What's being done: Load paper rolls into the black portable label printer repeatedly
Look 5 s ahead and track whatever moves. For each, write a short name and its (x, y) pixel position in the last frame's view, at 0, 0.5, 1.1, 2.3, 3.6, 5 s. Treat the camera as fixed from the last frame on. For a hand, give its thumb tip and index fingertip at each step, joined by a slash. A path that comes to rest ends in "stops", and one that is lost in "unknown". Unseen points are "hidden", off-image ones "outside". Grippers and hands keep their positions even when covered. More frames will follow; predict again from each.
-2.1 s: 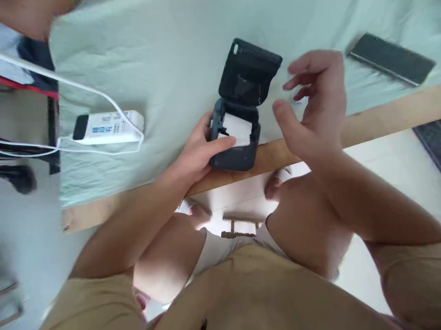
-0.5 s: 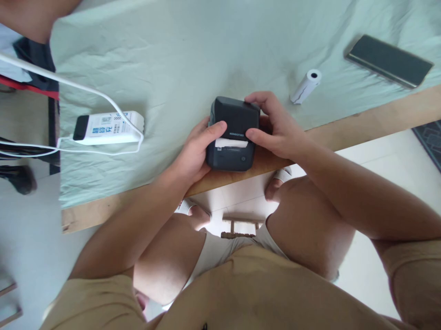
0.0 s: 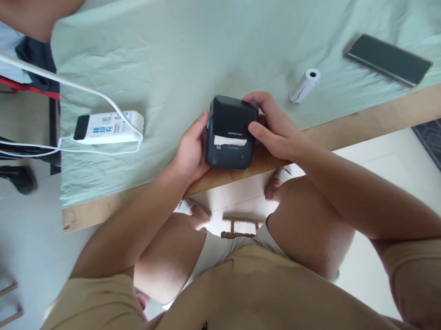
black portable label printer: (231, 133) (231, 132) (236, 126) stops
white paper roll with wide black core: (230, 141) (230, 141) (230, 141) (302, 77) (265, 105) (268, 107)
right hand: (245, 127)/(238, 105) (246, 142)/(245, 106) (263, 88)/(272, 91) (290, 93)/(296, 74) (258, 120)/(259, 98) (265, 118)/(260, 95)

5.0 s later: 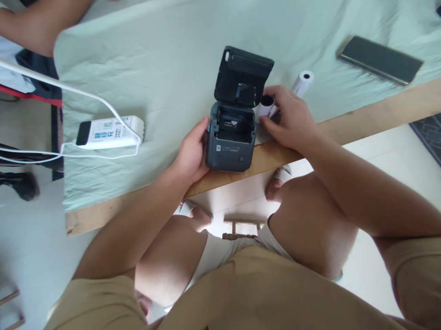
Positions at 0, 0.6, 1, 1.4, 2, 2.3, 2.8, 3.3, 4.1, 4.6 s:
left hand: (208, 113)/(229, 120) (218, 114)/(231, 123) (217, 114)/(230, 125) (218, 114)/(230, 125) (218, 113)/(229, 126) (219, 110)/(228, 128) (222, 113)/(233, 127) (215, 110)/(219, 124) (213, 111)/(220, 119) (213, 110)/(219, 120)
right hand: (262, 119)/(256, 97) (260, 120)/(255, 100) (265, 114)/(266, 85) (266, 120)/(266, 103) (294, 98)/(299, 64) (287, 106)/(288, 75) (295, 106)/(296, 72) (295, 103)/(292, 78) (294, 105)/(293, 77) unknown

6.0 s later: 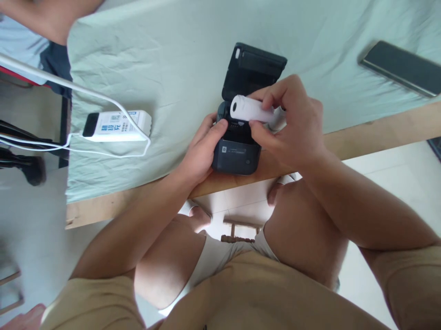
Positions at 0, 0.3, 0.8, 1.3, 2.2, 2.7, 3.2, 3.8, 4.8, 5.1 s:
white paper roll with narrow core: (254, 110) (238, 125) (237, 134) (241, 137) (238, 150) stops
left hand: (226, 115)/(230, 120) (227, 116)/(229, 120) (231, 126)/(230, 121) (240, 144)/(231, 118) (238, 127)/(231, 127) (239, 127)/(234, 127) (231, 126)/(237, 125) (231, 125)/(241, 124) (238, 123)/(244, 130) (226, 112)/(245, 121)
right hand: (253, 125)/(258, 114) (249, 120)/(246, 126) (239, 150)/(240, 151) (275, 111)/(278, 79) (241, 136)/(270, 161) (259, 134)/(268, 161) (250, 126)/(271, 159) (250, 128)/(275, 159) (257, 125)/(273, 158) (253, 130)/(271, 157)

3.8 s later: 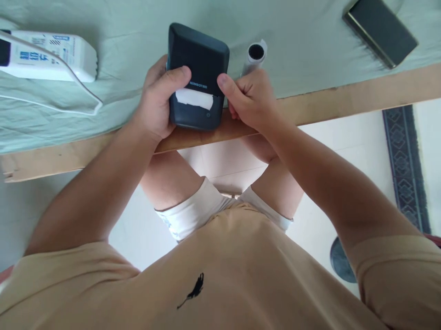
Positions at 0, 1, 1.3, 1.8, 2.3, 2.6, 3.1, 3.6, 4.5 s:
black portable label printer: (197, 78) (199, 83) (198, 81) (197, 83) (194, 80) (194, 77) (205, 73) (204, 75) (203, 76)
white paper roll with narrow core: (194, 99) (194, 99) (194, 99) (194, 99) (194, 99) (194, 99) (199, 84) (278, 53) (279, 28)
left hand: (185, 67)/(196, 66) (191, 64)/(197, 73) (179, 48)/(199, 63) (172, 56)/(188, 64) (175, 52)/(191, 66) stops
right hand: (211, 78)/(234, 116) (217, 73)/(232, 115) (212, 78)/(231, 114) (209, 75)/(231, 115) (196, 90)/(247, 100) (207, 61)/(240, 80) (208, 73)/(212, 77) (240, 66)/(254, 41) (246, 80)/(255, 43)

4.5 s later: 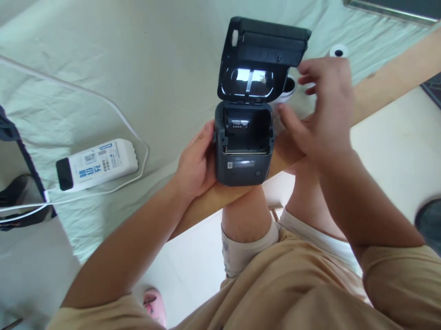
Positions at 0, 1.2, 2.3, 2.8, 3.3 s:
black portable label printer: (247, 126) (246, 127) (246, 125) (246, 126) (245, 142)
white paper roll with wide black core: (285, 91) hidden (247, 143) (247, 143) (251, 162)
left hand: (212, 118)/(234, 125) (239, 133)/(237, 125) (244, 149)/(231, 115) (247, 161)/(231, 113) (247, 155)/(233, 116)

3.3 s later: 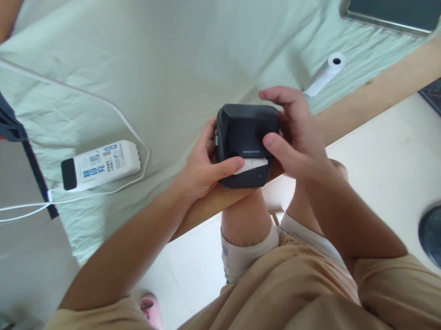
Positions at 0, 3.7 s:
left hand: (249, 157)/(236, 119) (218, 125)/(233, 126)

